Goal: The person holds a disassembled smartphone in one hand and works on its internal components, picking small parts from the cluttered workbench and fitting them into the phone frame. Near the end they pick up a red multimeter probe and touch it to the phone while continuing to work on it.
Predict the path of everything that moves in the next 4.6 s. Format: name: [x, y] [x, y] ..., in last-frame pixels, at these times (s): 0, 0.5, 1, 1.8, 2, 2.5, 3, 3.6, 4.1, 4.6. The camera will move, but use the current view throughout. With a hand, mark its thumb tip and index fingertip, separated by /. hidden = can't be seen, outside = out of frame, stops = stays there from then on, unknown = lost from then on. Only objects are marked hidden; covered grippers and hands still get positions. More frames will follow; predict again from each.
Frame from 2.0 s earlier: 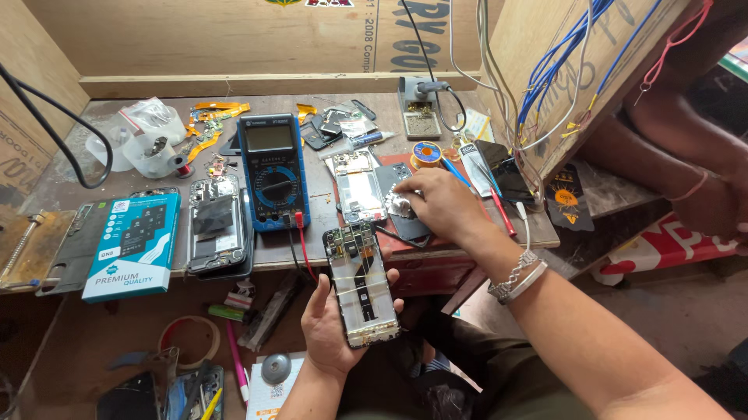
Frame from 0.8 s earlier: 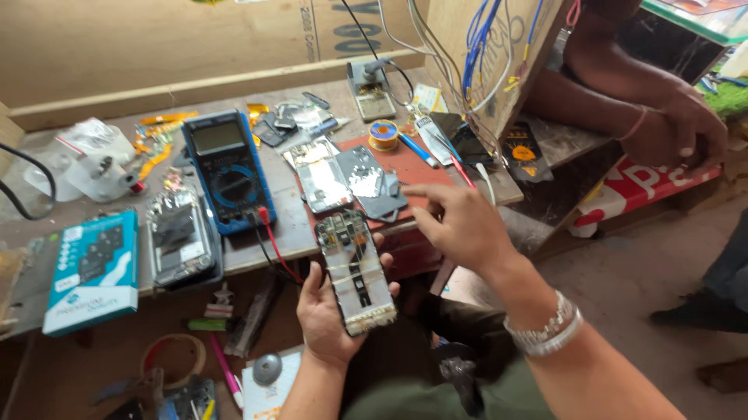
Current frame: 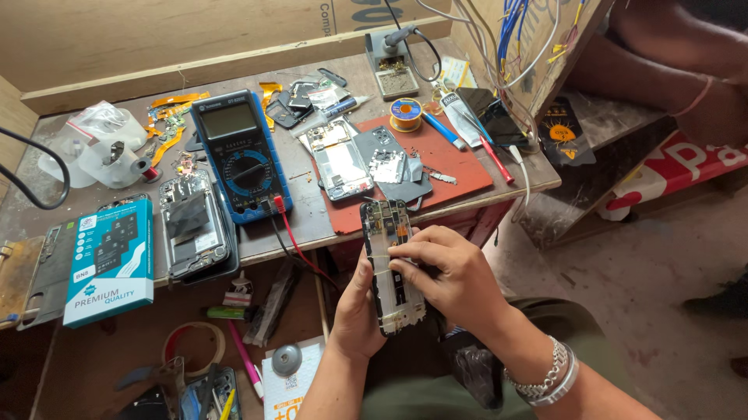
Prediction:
disassembled smartphone frame with black flex cable: [392, 266] [401, 268] [405, 252] [427, 261] [428, 272] [414, 280] [422, 270] [432, 291] [412, 275] [400, 269]
yellow rubber band: [388, 255] [398, 261] [393, 269] [430, 221] [441, 221] [446, 247] hidden hidden hidden hidden
yellow rubber band: [383, 272] hidden hidden hidden hidden hidden [415, 285] [455, 233] [438, 132] [431, 105]
left hand: [364, 260]/[393, 232] [398, 275]/[410, 242] [405, 272]/[408, 247] [427, 293]/[435, 259] [425, 298]/[436, 268] [406, 298]/[432, 265] [417, 291]/[422, 257] [429, 319]/[451, 274] [403, 289]/[430, 251] [388, 278]/[418, 245]
right hand: [398, 266]/[397, 250] [413, 263]/[419, 261] [407, 274]/[405, 278] [441, 213]/[432, 225] [448, 212]/[439, 227] [453, 227]/[468, 246] [432, 302]/[430, 299] [470, 222]/[448, 224] [436, 133]/[437, 129] [440, 102]/[442, 96]

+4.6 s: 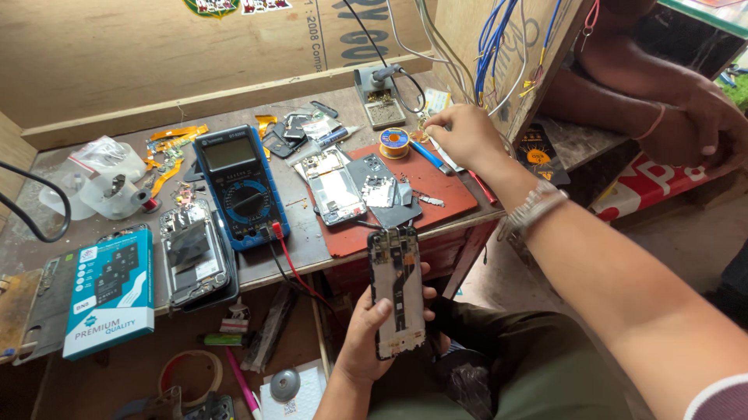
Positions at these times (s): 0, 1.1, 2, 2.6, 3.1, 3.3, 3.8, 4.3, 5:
disassembled smartphone frame with black flex cable: [396, 291] [378, 281] [368, 275] [365, 277] [359, 277] [352, 277] [360, 278] [363, 280] [371, 282]
yellow rubber band: hidden [384, 339] [389, 343] [389, 351] [381, 361] [405, 403] [441, 141] hidden hidden
left hand: [385, 299]/[413, 266] [345, 287]/[388, 251] [360, 284]/[372, 248] [341, 284]/[371, 249] [332, 284]/[363, 247] [324, 287]/[353, 246] [331, 284]/[363, 245] [327, 287]/[369, 247] [358, 289]/[368, 252]
right hand: [428, 129]/[429, 123] [401, 343]/[396, 328] [393, 382]/[396, 373] [394, 370]/[398, 344] [394, 376]/[398, 368] [419, 398]/[423, 391] [444, 143]/[448, 138] [424, 305]/[417, 298] [403, 310]/[408, 303]

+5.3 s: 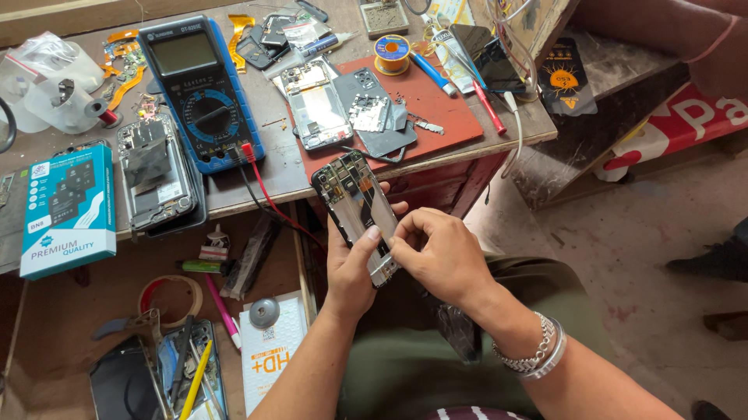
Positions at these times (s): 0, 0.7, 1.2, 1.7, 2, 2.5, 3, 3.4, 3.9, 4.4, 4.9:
disassembled smartphone frame with black flex cable: [358, 215] [349, 215] [386, 228] [401, 241] [402, 246] [384, 224] [360, 218] [372, 222] [401, 234] [411, 243] [392, 234]
yellow rubber band: [387, 250] [407, 237] [399, 183] [418, 176] [417, 178] hidden hidden hidden hidden hidden hidden
yellow rubber band: hidden hidden hidden hidden hidden hidden [397, 264] [422, 225] [420, 159] [415, 122] [452, 51]
left hand: [377, 233]/[362, 187] [366, 224]/[351, 183] [396, 243]/[393, 205] [407, 257]/[418, 209] [403, 262]/[427, 219] [396, 242]/[392, 196] [376, 230]/[364, 186] [385, 237]/[379, 189] [408, 252]/[416, 207] [415, 259]/[429, 214] [394, 244]/[405, 202]
right hand: [392, 243]/[405, 242] [422, 251]/[418, 252] [422, 202]/[416, 204] [430, 180]/[430, 181] [421, 178]/[417, 175] [416, 240]/[420, 235] [405, 265]/[417, 266] [434, 239]/[443, 246] [431, 139]/[442, 123] [419, 110]/[430, 95] [453, 52]/[457, 43]

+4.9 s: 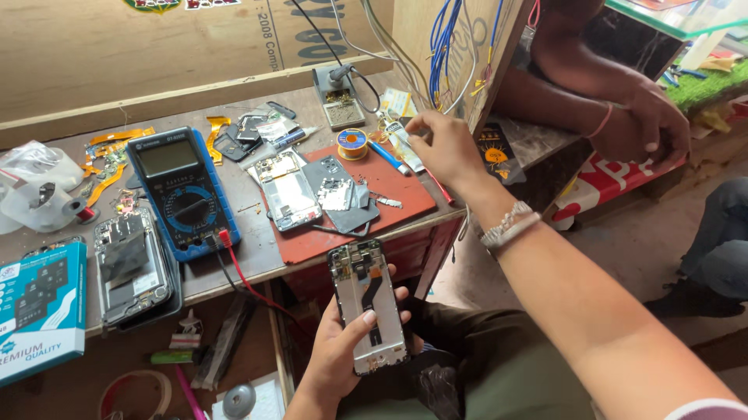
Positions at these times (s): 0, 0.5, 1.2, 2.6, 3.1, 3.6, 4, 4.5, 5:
disassembled smartphone frame with black flex cable: [368, 306] [338, 298] [335, 298] [366, 321] [372, 324] [358, 305] [360, 305] [375, 324] [338, 303]
yellow rubber band: hidden [367, 346] [351, 347] [346, 273] [338, 282] [349, 281] [356, 279] [353, 326] [350, 374]
left hand: [371, 316]/[378, 271] [294, 298]/[344, 258] [310, 304]/[345, 261] [345, 310]/[360, 269] [343, 306]/[366, 267] [319, 305]/[379, 276] [332, 303]/[361, 275] [349, 309]/[374, 272] [295, 295]/[346, 259]
right hand: [409, 136]/[411, 129] [379, 342]/[379, 342] [358, 350]/[368, 350] [350, 270]/[360, 268] [339, 281]/[350, 273] [359, 317]/[370, 309] [361, 293]/[371, 295] [358, 287]/[369, 284] [363, 397]/[372, 386]

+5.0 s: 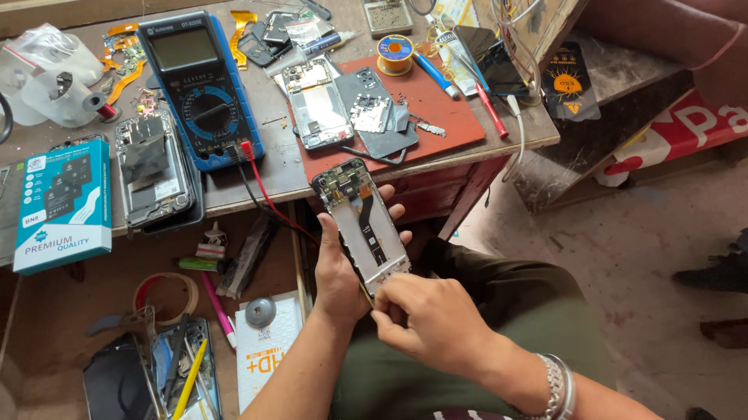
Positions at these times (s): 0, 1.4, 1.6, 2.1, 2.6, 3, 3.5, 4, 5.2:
disassembled smartphone frame with black flex cable: [361, 229] [366, 227] [377, 232] [390, 238] [391, 237] [396, 231] [387, 225] [385, 243] [374, 250]
left hand: [318, 215]/[372, 186] [317, 212]/[378, 184] [324, 214]/[389, 187] [342, 214]/[412, 198] [355, 214]/[417, 201] [405, 243]/[419, 208] [397, 238]/[407, 202] [398, 264]/[409, 223] [389, 268]/[399, 229]
right hand: [378, 319]/[387, 310] [451, 218]/[445, 218] [434, 297]/[434, 266] [431, 301]/[436, 282] [432, 298]/[435, 280] [440, 289]/[443, 255] [473, 261]/[478, 230] [473, 193]/[466, 174] [479, 135]/[477, 119]

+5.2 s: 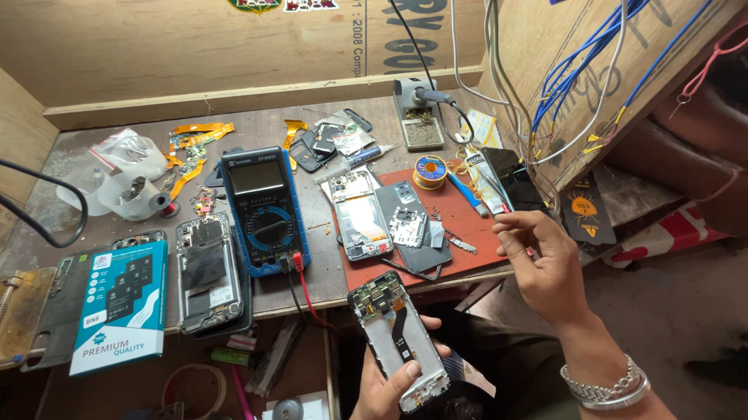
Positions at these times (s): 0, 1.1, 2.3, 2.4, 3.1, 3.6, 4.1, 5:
disassembled smartphone frame with black flex cable: [399, 341] [394, 331] [381, 320] [380, 317] [384, 311] [384, 311] [384, 308] [392, 310]
small green circuit board with thin wires: hidden [354, 120] [422, 291] [437, 325] [426, 350] [428, 346] [429, 343] [431, 353]
left hand: [416, 365]/[421, 317] [410, 352]/[410, 304] [393, 336]/[407, 294] [392, 335]/[406, 292] [405, 335]/[396, 279] [410, 339]/[398, 280] [421, 352]/[403, 282] [433, 360]/[413, 288]
right hand: [503, 236]/[501, 222] [353, 130]/[366, 120] [441, 284]/[440, 272] [454, 321]/[453, 308] [445, 348]/[451, 336] stops

